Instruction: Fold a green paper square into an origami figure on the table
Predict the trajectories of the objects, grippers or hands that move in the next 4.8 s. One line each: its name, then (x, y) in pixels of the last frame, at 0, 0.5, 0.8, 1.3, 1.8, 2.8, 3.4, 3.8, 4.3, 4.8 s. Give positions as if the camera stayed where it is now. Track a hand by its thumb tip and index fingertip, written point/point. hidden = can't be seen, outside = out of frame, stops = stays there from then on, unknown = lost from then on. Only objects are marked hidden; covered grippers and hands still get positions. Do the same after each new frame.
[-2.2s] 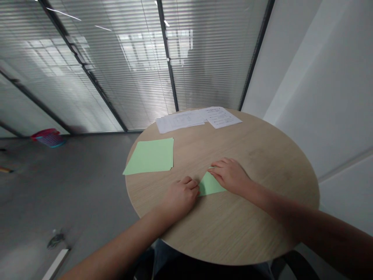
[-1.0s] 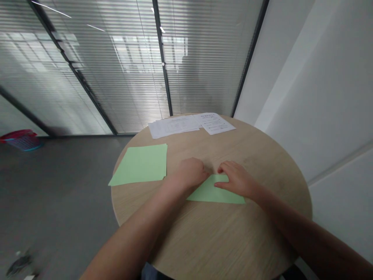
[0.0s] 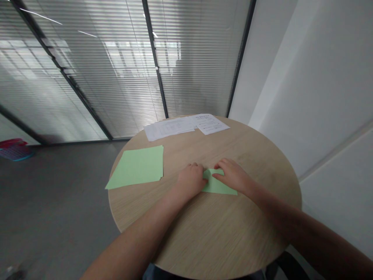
folded green paper: (212, 183) (213, 183) (214, 180) (214, 182) (212, 178) (208, 190) stops
left hand: (204, 179)/(201, 175) (203, 179)/(204, 170) (205, 179)/(205, 170) (205, 177)/(204, 172) (202, 169)/(205, 170) (204, 188)/(207, 181) (203, 187)/(205, 182) (203, 187)/(207, 177) (204, 188)/(208, 179) (204, 189)/(210, 180)
right hand: (214, 174)/(215, 170) (212, 175)/(213, 166) (216, 174)/(217, 166) (220, 175)/(221, 171) (219, 167)/(218, 160) (224, 193)/(216, 193) (224, 193)/(215, 197) (221, 192)/(215, 197) (221, 194)/(214, 195) (222, 193)/(214, 192)

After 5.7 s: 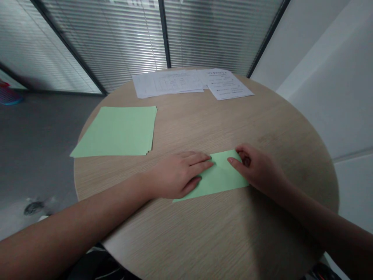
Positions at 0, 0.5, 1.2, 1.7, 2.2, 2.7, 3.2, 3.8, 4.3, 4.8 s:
folded green paper: (216, 176) (213, 178) (210, 181) (210, 182) (214, 179) (213, 179) (214, 179) (213, 179) stops
left hand: (200, 179)/(214, 166) (200, 181)/(212, 168) (201, 180)/(213, 168) (201, 181)/(212, 170) (205, 189)/(216, 191) (202, 188)/(215, 191) (208, 191)/(216, 190) (204, 191)/(214, 190) (203, 191)/(213, 188) (205, 188)/(214, 188)
right hand: (230, 159)/(236, 156) (232, 176)/(231, 180) (231, 191)/(224, 190) (232, 191)/(225, 193) (231, 192)/(227, 195) (229, 194)/(226, 196) (230, 195)/(224, 195) (231, 182)/(221, 182) (229, 186)/(219, 185) (229, 186)/(219, 185)

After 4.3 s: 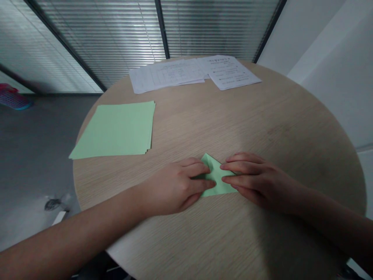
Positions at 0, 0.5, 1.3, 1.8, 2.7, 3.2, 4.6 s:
left hand: (206, 191)/(218, 187) (209, 188)/(218, 187) (207, 184)/(216, 177) (214, 182)/(216, 174) (213, 182)/(216, 173) (211, 177)/(213, 177) (211, 179)/(222, 168)
right hand: (235, 185)/(224, 183) (236, 184)/(223, 184) (236, 185)/(223, 184) (236, 184)/(221, 184) (244, 184)/(229, 186) (278, 211)/(255, 197) (235, 176)/(224, 169)

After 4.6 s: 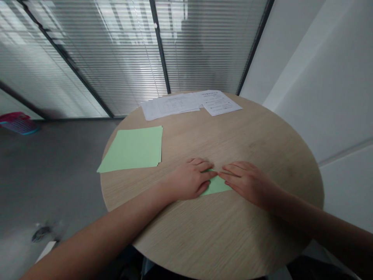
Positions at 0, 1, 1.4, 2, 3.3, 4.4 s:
folded green paper: (214, 184) (209, 184) (207, 183) (204, 185) (198, 163) (202, 159)
left hand: (210, 184)/(218, 175) (204, 179)/(205, 166) (204, 177)/(205, 164) (198, 172)/(197, 170) (198, 144)/(195, 148) (202, 142)/(199, 148)
right hand: (229, 181)/(220, 176) (250, 193)/(237, 187) (251, 173)/(242, 169) (208, 173)/(212, 176) (220, 155)/(218, 160) (215, 154)/(213, 160)

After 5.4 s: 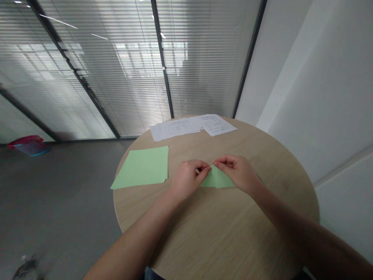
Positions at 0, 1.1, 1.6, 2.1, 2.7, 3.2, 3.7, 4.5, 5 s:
folded green paper: (214, 178) (214, 157) (215, 163) (214, 177) (210, 174) (205, 172) (199, 169) (204, 168) (200, 170)
left hand: (208, 169)/(211, 172) (206, 163)/(207, 157) (210, 169)/(212, 169) (215, 173)/(212, 170) (206, 169)/(207, 164) (206, 165)/(203, 171) (202, 158)/(197, 164) (205, 160)/(195, 161) (199, 164)/(197, 154)
right hand: (214, 164)/(212, 167) (237, 147)/(234, 136) (218, 162)/(215, 162) (215, 173)/(210, 170) (214, 173)/(207, 168) (212, 169)/(210, 160) (209, 178)/(206, 162) (208, 179)/(207, 159) (208, 179)/(203, 158)

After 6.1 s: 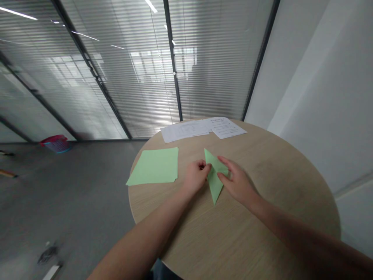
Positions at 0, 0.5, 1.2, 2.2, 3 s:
left hand: (210, 165)/(209, 171) (214, 161)/(207, 168) (208, 159)/(206, 154) (215, 171)/(212, 149) (211, 169)/(215, 160)
right hand: (219, 172)/(217, 157) (221, 165)/(216, 163) (222, 164)/(217, 169) (225, 161)/(219, 167) (217, 171)/(215, 157)

